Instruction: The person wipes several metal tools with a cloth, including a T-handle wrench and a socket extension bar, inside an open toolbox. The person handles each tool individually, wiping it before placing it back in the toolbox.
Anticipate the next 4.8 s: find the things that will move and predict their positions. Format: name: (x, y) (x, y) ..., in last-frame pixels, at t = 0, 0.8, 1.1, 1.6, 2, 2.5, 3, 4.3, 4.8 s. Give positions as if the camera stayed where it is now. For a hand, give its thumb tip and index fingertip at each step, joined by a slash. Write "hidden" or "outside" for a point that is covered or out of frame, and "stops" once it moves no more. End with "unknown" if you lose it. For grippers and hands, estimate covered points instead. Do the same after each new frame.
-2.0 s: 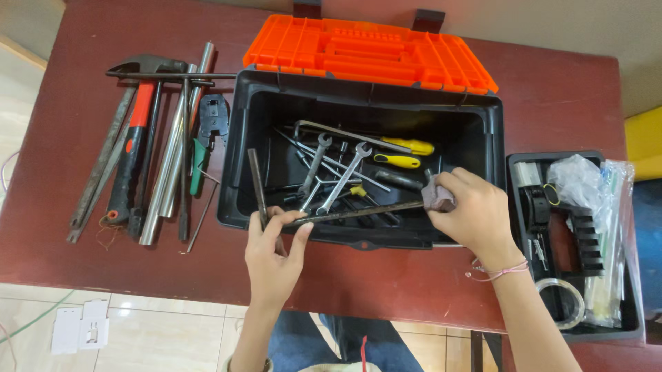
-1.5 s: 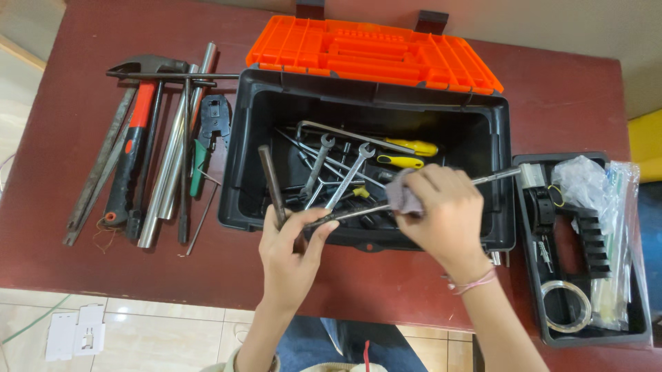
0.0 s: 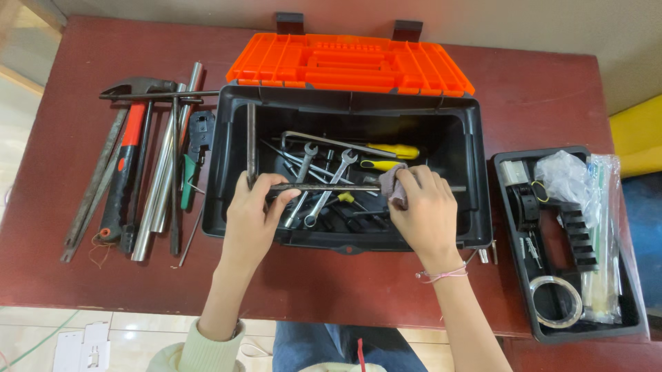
dark T-handle socket wrench: (346, 188) (345, 186) (346, 186) (340, 193) (343, 192) (343, 196) (331, 188) (341, 197) (338, 202)
small mauve cloth: (393, 185) (394, 183) (394, 184) (393, 190) (394, 188) (391, 193) (344, 184) (391, 193) (329, 199)
left hand: (295, 190)/(284, 181) (298, 190)/(285, 183) (297, 188)/(285, 181) (302, 194)/(286, 184) (310, 203)/(285, 186) (306, 196)/(286, 188) (297, 193)/(278, 185) (302, 200)/(285, 194) (305, 204)/(287, 193)
right hand: (396, 197)/(399, 174) (396, 197)/(400, 174) (395, 197)/(400, 173) (387, 201)/(393, 177) (388, 201)/(396, 180) (382, 207)/(386, 184) (340, 198)/(345, 177) (384, 203)/(391, 180) (326, 213)/(328, 187)

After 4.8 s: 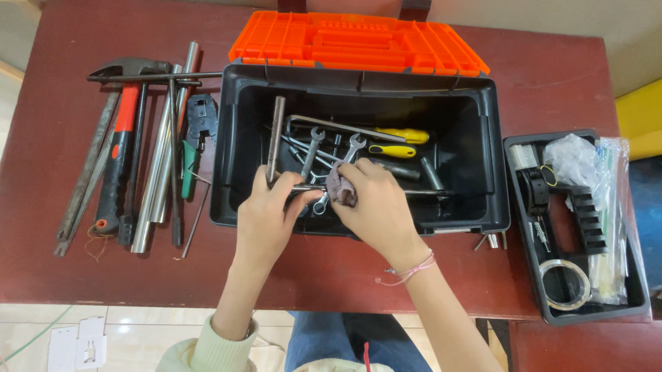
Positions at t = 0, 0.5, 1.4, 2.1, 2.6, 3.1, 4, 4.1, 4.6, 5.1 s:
dark T-handle socket wrench: (352, 189) (358, 186) (358, 186) (360, 185) (366, 182) stops
small mauve cloth: (341, 186) (444, 181) (385, 182) (443, 181) (447, 183) (447, 182) (446, 180) (447, 181) (445, 182) (437, 183)
left hand: (318, 192)/(299, 180) (317, 189)/(297, 180) (315, 187)/(291, 181) (316, 185)/(293, 178) (316, 182)/(289, 166) (318, 181)/(292, 169) (316, 180)/(292, 171) (317, 179)/(292, 171) stops
right hand: (338, 200)/(340, 174) (435, 194)/(446, 175) (376, 188)/(383, 175) (437, 185)/(446, 174) (438, 192)/(444, 171) (438, 192)/(443, 173) (437, 190)/(445, 170) (438, 192)/(444, 170) (438, 191)/(445, 171) (419, 195)/(429, 178)

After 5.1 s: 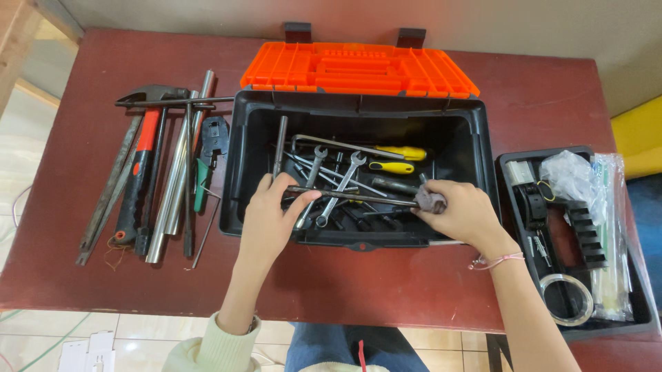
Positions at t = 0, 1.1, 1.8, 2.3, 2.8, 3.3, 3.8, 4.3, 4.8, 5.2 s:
dark T-handle socket wrench: (362, 198) (362, 204) (355, 203) (357, 201) (356, 183) (359, 181) (358, 193) (354, 178) (353, 179) (356, 183)
small mauve cloth: (430, 199) (389, 210) (369, 220) (345, 217) (419, 193) (421, 196) (420, 212) (323, 178) (425, 180) (350, 186)
left hand: (318, 193)/(294, 190) (320, 200)/(296, 197) (317, 200)/(290, 196) (312, 200)/(286, 197) (313, 182)/(287, 190) (315, 177)/(288, 183) (319, 189)/(291, 184) (306, 180)/(285, 182) (306, 182)/(285, 188) (311, 183)/(288, 187)
right hand: (414, 211)/(423, 194) (379, 193)/(395, 174) (348, 193)/(368, 215) (326, 192)/(344, 202) (412, 170)/(426, 177) (413, 172)/(428, 181) (398, 179)/(414, 189) (320, 198)/(325, 166) (419, 192)/(426, 163) (353, 200)/(354, 170)

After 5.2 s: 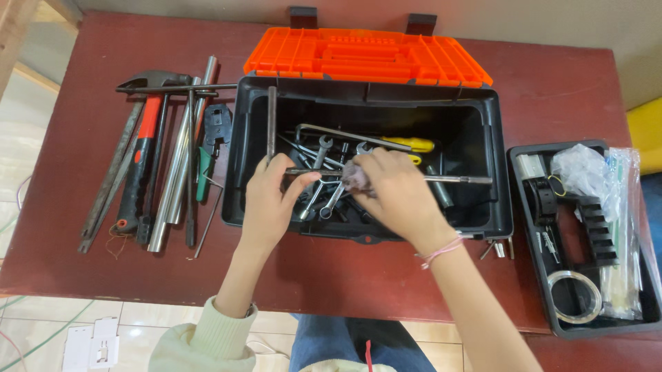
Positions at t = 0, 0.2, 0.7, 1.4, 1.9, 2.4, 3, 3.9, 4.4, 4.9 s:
dark T-handle socket wrench: (362, 175) (362, 181) (358, 180) (358, 176) (351, 172) stops
dark T-handle socket wrench: (191, 153) (191, 153) (191, 153) (191, 153) (191, 153) (191, 153) (191, 153) (182, 145) (165, 133) (269, 173)
small mauve cloth: (357, 178) (338, 183) (408, 186) (389, 172) (380, 176) (265, 128) (169, 107) (176, 106) (269, 117) (409, 107)
left hand: (317, 174)/(293, 178) (319, 177)/(295, 177) (308, 164)/(294, 154) (283, 196)/(292, 170) (278, 171)/(285, 160) (154, 162)/(154, 147) (156, 168)/(155, 154) (170, 152)/(164, 142) (153, 160)/(144, 128) (234, 199)/(269, 158)
right hand: (360, 192)/(362, 161) (336, 197)/(335, 166) (407, 197)/(405, 171) (400, 181)/(391, 162) (380, 184)/(375, 162) (259, 137)/(257, 108) (181, 117)/(158, 94) (181, 114)/(166, 91) (271, 90)/(268, 90) (412, 100)/(411, 81)

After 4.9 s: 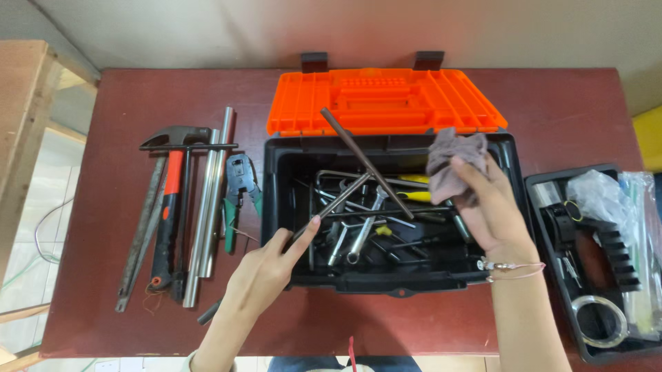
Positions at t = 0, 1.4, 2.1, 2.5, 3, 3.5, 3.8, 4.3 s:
dark T-handle socket wrench: (308, 225) (381, 231) (387, 244) (390, 241) (384, 241) stops
small mauve cloth: (455, 165) (486, 226) (492, 230) (491, 229) (485, 229) stops
left hand: (279, 257)/(314, 218) (387, 241)/(400, 221) (401, 248)/(406, 231) stops
right hand: (460, 162)/(453, 139) (464, 214)/(471, 198) (475, 231)/(489, 206) (474, 233)/(491, 208) (471, 232)/(487, 207) stops

